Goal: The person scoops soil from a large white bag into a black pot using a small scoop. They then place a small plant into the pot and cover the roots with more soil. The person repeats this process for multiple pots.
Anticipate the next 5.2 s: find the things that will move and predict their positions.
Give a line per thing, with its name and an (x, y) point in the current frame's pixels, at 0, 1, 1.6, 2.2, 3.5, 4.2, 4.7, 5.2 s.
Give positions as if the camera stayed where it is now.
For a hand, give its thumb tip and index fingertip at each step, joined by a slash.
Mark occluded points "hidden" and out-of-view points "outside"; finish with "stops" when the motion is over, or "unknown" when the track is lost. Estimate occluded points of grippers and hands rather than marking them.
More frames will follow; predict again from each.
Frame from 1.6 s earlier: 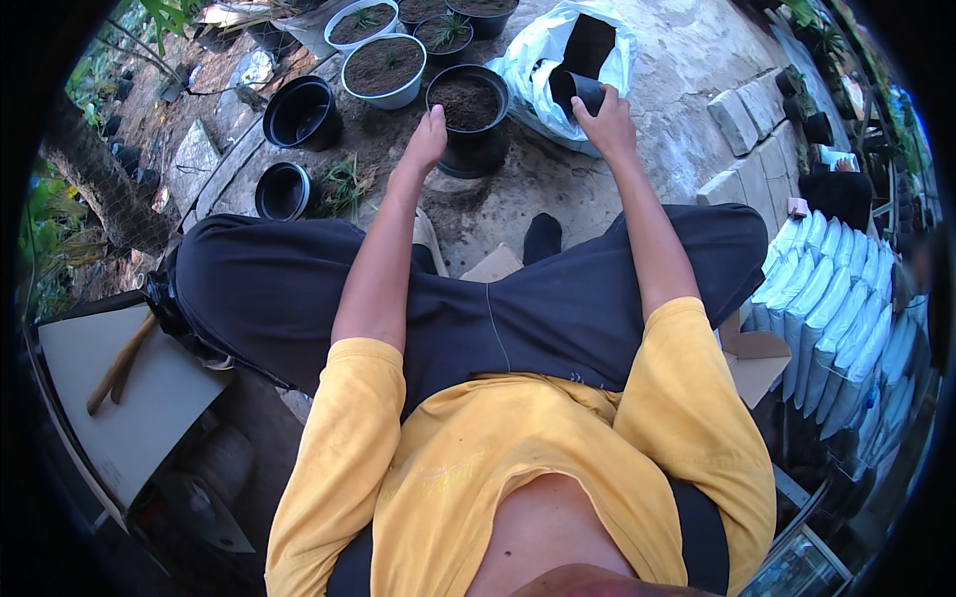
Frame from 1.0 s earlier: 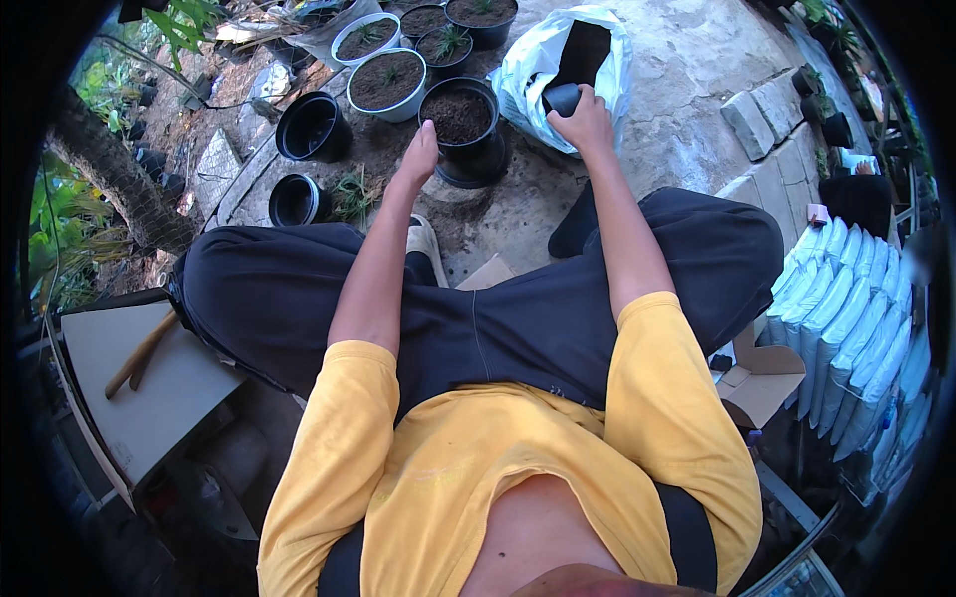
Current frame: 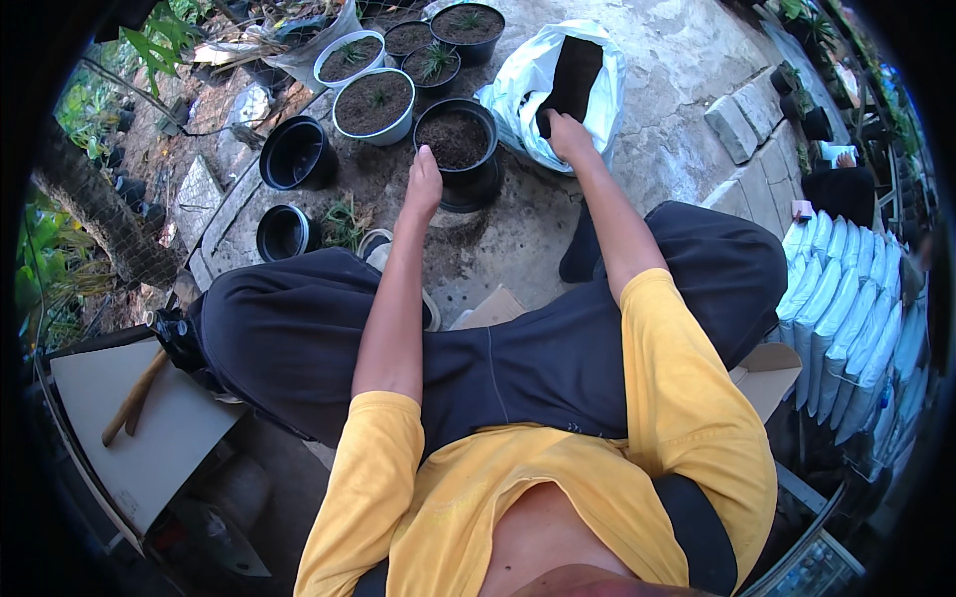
small black scoop cup: (548, 121) (496, 100) (555, 107) (552, 100) (548, 111) hidden hidden hidden
large white soil bag: (556, 96) (556, 96) (556, 96) (556, 96) (556, 96) (558, 97) (561, 124) (572, 130)
left hand: (420, 148)/(429, 150) (424, 144)/(430, 145) (421, 146)/(427, 147) (419, 147)/(431, 150) (418, 147)/(426, 147) (419, 147)/(427, 147) (421, 145)/(430, 145) (401, 162)/(415, 159)
right hand: (540, 138)/(549, 112) (514, 106)/(526, 69) (553, 127)/(576, 94) (546, 114)/(564, 108) (566, 121)/(592, 98) (605, 115)/(598, 123) (618, 148)/(607, 150) (575, 145)/(593, 137)

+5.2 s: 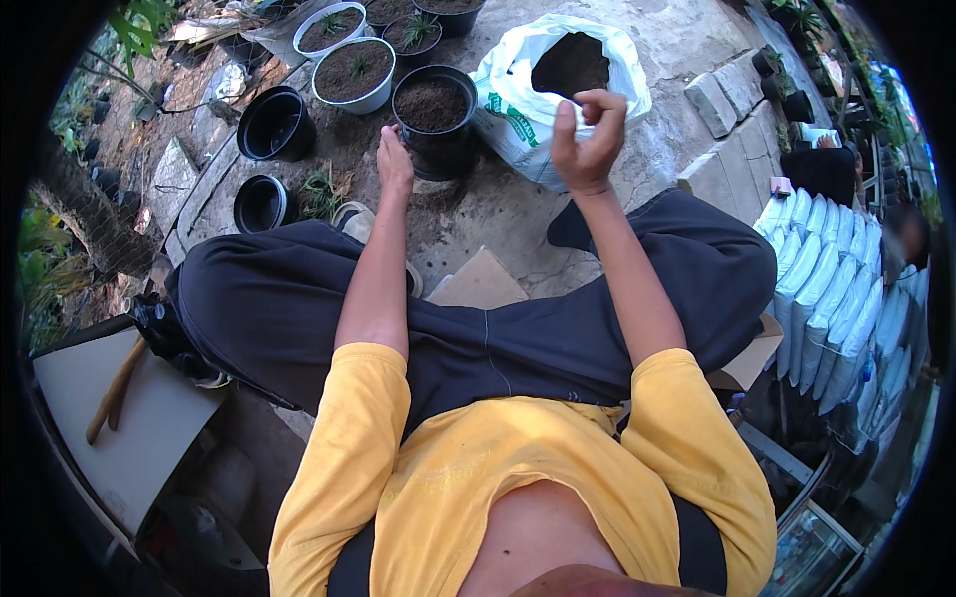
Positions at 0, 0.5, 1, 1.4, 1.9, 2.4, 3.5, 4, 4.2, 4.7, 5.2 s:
black pot with soil: (436, 118) (437, 119) (440, 126) (433, 136) (423, 141) (441, 138) stops
left hand: (385, 127)/(399, 126) (400, 129)/(404, 130) (403, 128)/(404, 134) (406, 132)/(406, 136) (367, 133)/(368, 132) (386, 83)/(384, 88) (407, 112)/(399, 108) stops
right hand: (564, 104)/(581, 97) (473, 140)/(477, 116) (476, 139)/(473, 124) (473, 149)/(470, 138) (484, 150)/(479, 153) (524, 73)/(522, 55) (519, 132)/(519, 121) (517, 130)/(521, 118) (512, 129)/(520, 115) (506, 121)/(521, 112) (512, 120)/(528, 107)

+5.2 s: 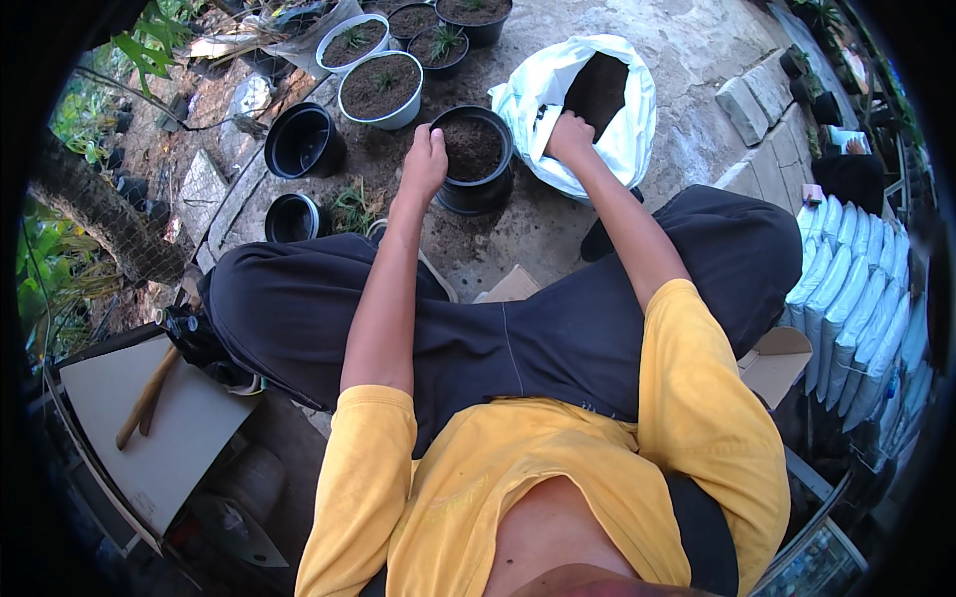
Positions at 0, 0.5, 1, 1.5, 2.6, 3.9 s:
small black scoop cup: hidden (575, 113) (583, 117) (594, 98) (551, 80) (589, 111)
right hand: (542, 133)/(557, 119) (584, 123)/(581, 87) (579, 120)/(595, 96) (592, 97)/(617, 76) (554, 90)/(583, 57) (581, 134)/(594, 102)

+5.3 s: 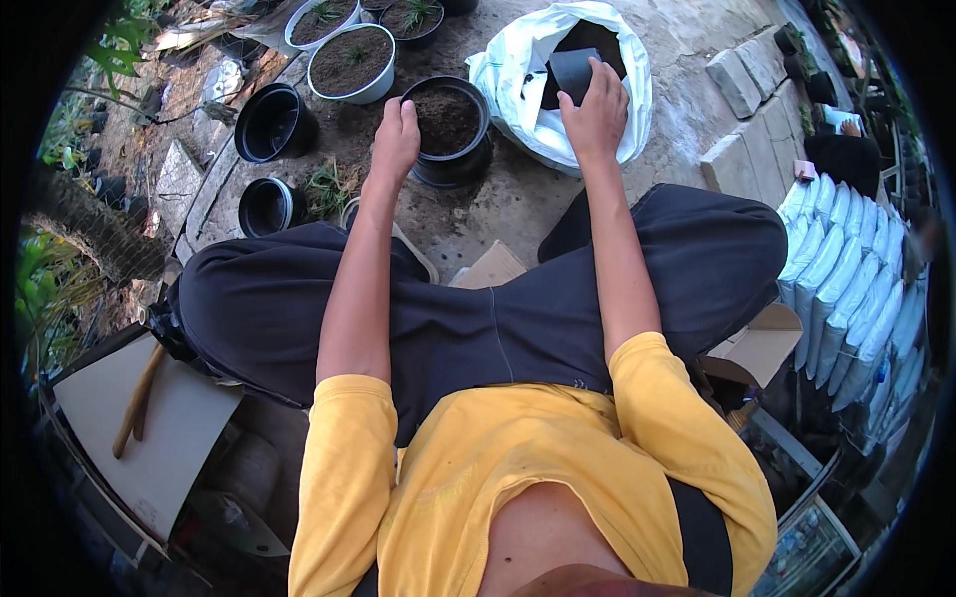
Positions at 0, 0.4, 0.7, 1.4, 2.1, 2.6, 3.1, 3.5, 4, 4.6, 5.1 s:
small black scoop cup: (574, 75) (558, 99) (577, 81) (498, 66) (567, 98) (555, 61) (569, 84) (565, 99) (552, 56) (560, 102) (582, 81)
right hand: (561, 96)/(591, 61) (548, 113)/(572, 85) (569, 89)/(605, 79) (497, 107)/(535, 58) (554, 108)/(582, 86) (548, 81)/(593, 59) (559, 105)/(587, 71) (552, 109)/(577, 85) (545, 83)/(592, 58) (551, 120)/(570, 87) (578, 85)/(618, 81)

